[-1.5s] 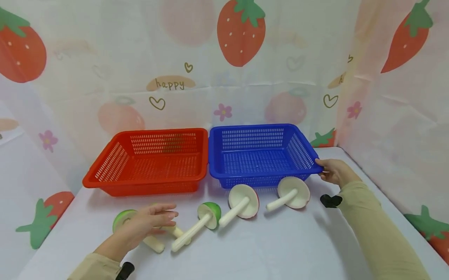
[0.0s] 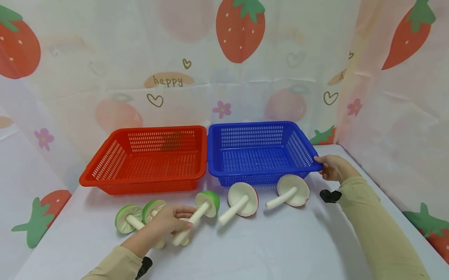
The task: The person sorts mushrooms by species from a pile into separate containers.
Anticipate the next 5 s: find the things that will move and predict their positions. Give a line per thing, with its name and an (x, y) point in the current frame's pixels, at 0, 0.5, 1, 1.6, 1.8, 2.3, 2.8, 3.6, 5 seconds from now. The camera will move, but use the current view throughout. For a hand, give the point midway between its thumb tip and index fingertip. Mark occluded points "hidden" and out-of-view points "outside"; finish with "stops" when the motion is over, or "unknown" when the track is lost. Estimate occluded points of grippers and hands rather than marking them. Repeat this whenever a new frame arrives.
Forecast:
green-capped toy mushroom: (199, 213) (200, 200) (204, 187) (213, 171) (218, 169) (221, 160) (225, 152) (225, 147) (227, 145)
left hand: (195, 213) (195, 202) (199, 188) (209, 173) (214, 170) (217, 163) (221, 154) (223, 149) (227, 145)

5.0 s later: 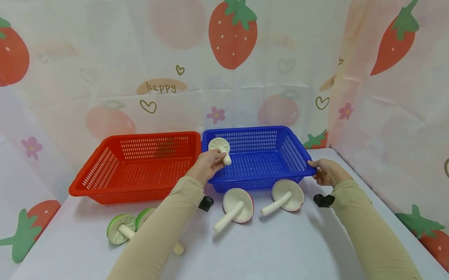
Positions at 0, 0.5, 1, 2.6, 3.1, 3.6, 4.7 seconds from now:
green-capped toy mushroom: (222, 150) (230, 157) (236, 167) stops
left hand: (221, 150) (218, 146) (199, 151) (137, 194) (131, 220) (128, 228) (134, 219)

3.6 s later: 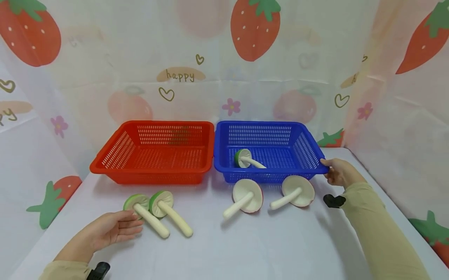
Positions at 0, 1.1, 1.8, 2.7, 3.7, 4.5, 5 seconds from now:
green-capped toy mushroom: (144, 213) (142, 209) (131, 191) (151, 173) (178, 162) (196, 157) (204, 155)
left hand: (143, 209) (147, 202) (133, 186) (151, 169) (175, 160) (191, 155) (199, 153)

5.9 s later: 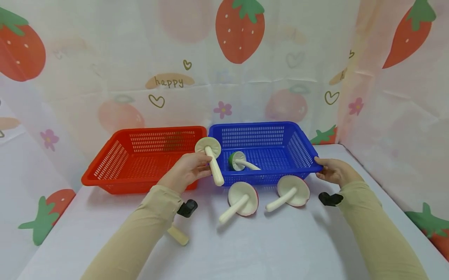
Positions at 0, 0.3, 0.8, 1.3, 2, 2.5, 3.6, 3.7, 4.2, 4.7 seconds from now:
green-capped toy mushroom: (211, 156) (219, 152) (236, 147) (245, 146) (251, 146) (258, 148) (279, 150) stops
left hand: (210, 154) (217, 150) (233, 146) (242, 145) (249, 148) (250, 149) (221, 147) (219, 149) (204, 154) (189, 161)

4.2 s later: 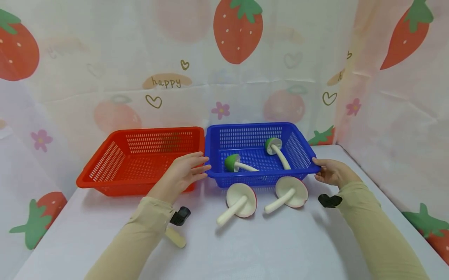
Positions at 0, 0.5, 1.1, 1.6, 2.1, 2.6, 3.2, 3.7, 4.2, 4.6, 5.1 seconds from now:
green-capped toy mushroom: (173, 236) (173, 236) (173, 236) (173, 236) (173, 236) (163, 217) (168, 213) (170, 212) (173, 211) (170, 213) (162, 208)
left hand: (202, 155) (187, 162) (170, 182) (152, 191) (141, 201) (147, 204) (165, 210) (173, 208) (174, 209) (172, 209) (165, 205)

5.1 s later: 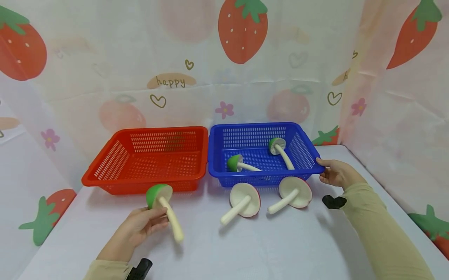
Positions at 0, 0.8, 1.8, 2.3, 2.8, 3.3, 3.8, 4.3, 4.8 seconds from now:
green-capped toy mushroom: (166, 207) (175, 184) (204, 162) (213, 156) (221, 153) (227, 151) (231, 147) (238, 146) (242, 147)
left hand: (169, 204) (177, 184) (203, 161) (211, 157) (219, 153) (223, 151) (229, 148) (236, 148) (243, 147)

